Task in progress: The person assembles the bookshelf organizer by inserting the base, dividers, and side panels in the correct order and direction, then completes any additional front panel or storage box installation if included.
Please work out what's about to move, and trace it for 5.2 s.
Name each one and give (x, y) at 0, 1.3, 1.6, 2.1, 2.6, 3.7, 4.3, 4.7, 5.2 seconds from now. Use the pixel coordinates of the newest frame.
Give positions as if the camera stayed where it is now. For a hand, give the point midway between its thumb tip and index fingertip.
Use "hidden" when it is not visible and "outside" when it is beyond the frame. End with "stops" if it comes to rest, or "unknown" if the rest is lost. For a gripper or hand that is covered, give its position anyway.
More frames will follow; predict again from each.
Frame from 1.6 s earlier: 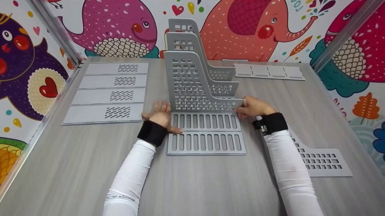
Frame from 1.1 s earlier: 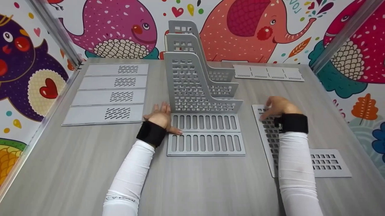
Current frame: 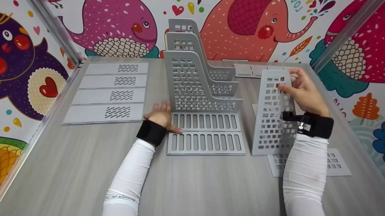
gray slotted organizer base with upright dividers: (202, 102) (203, 98) (204, 95) (205, 89) hidden (204, 86) stops
gray perforated L-shaped divider: (276, 117) (276, 102) (276, 98) (272, 93) (271, 91) (273, 93) (271, 93) (261, 91) (233, 92)
left hand: (175, 120) (199, 136) (198, 134) (198, 128) unknown
right hand: (280, 83) (291, 74) (292, 73) (283, 73) (276, 81) (279, 85) (275, 84) (262, 97) (242, 105)

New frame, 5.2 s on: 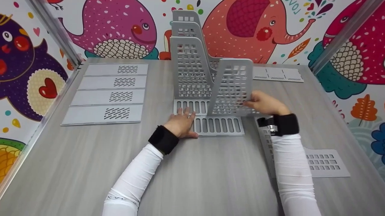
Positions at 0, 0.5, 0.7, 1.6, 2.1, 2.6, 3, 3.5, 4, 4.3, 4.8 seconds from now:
gray slotted organizer base with upright dividers: (202, 88) (191, 85) (191, 85) (204, 86) (203, 88) (203, 88) (204, 85) (205, 81) stops
gray perforated L-shaped divider: (232, 93) (217, 92) (217, 91) (194, 92) (195, 92) (195, 92) (195, 89) (197, 84) stops
gray perforated L-shaped side panel: (269, 148) (269, 148) (269, 148) (269, 148) (273, 145) (274, 145) (273, 142) (273, 141) (274, 124) (273, 110) (275, 104)
left hand: (195, 126) (194, 130) (196, 135) (195, 137) (173, 124) (175, 122) (177, 118) stops
right hand: (241, 106) (233, 105) (251, 109) (235, 110) (267, 114) (269, 120) (269, 116) (269, 120) (273, 96) (286, 85) (287, 80)

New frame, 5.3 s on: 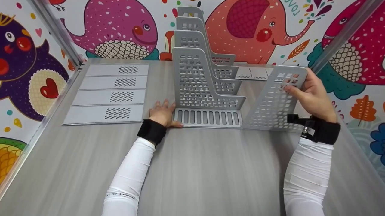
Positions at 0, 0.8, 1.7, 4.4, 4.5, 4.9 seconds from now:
gray slotted organizer base with upright dividers: (205, 82) (205, 82) (204, 82) (206, 90) (205, 90) (207, 94)
gray perforated L-shaped divider: (197, 84) (197, 84) (197, 84) (195, 84) (195, 85) (196, 92)
gray perforated L-shaped side panel: (276, 104) (258, 103) (240, 102) (196, 118) (196, 120) (197, 125)
right hand: (286, 83) (257, 106) (241, 109) (227, 140) (227, 141) (226, 146)

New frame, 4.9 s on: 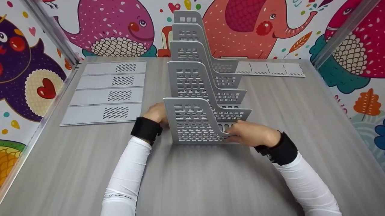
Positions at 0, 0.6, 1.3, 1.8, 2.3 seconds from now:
gray slotted organizer base with upright dividers: (205, 92) (206, 94) (208, 94) (210, 95) (219, 93)
gray perforated L-shaped divider: (194, 89) (195, 92) (197, 91) (199, 91) (205, 92)
gray perforated L-shaped side panel: (196, 124) (197, 127) (200, 127) (203, 127) (212, 127)
right hand: (226, 144) (230, 146) (254, 96) (243, 107) (253, 102)

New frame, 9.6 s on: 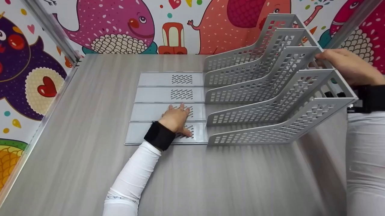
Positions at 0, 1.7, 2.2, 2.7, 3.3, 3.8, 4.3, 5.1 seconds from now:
gray slotted organizer base with upright dividers: (280, 73) (274, 70) stops
gray perforated L-shaped divider: (283, 106) (274, 102) stops
gray perforated L-shaped side panel: (288, 130) (280, 127) stops
right hand: (313, 57) (307, 54) (334, 43) (293, 107) (211, 138) (215, 136) (217, 135) (211, 135)

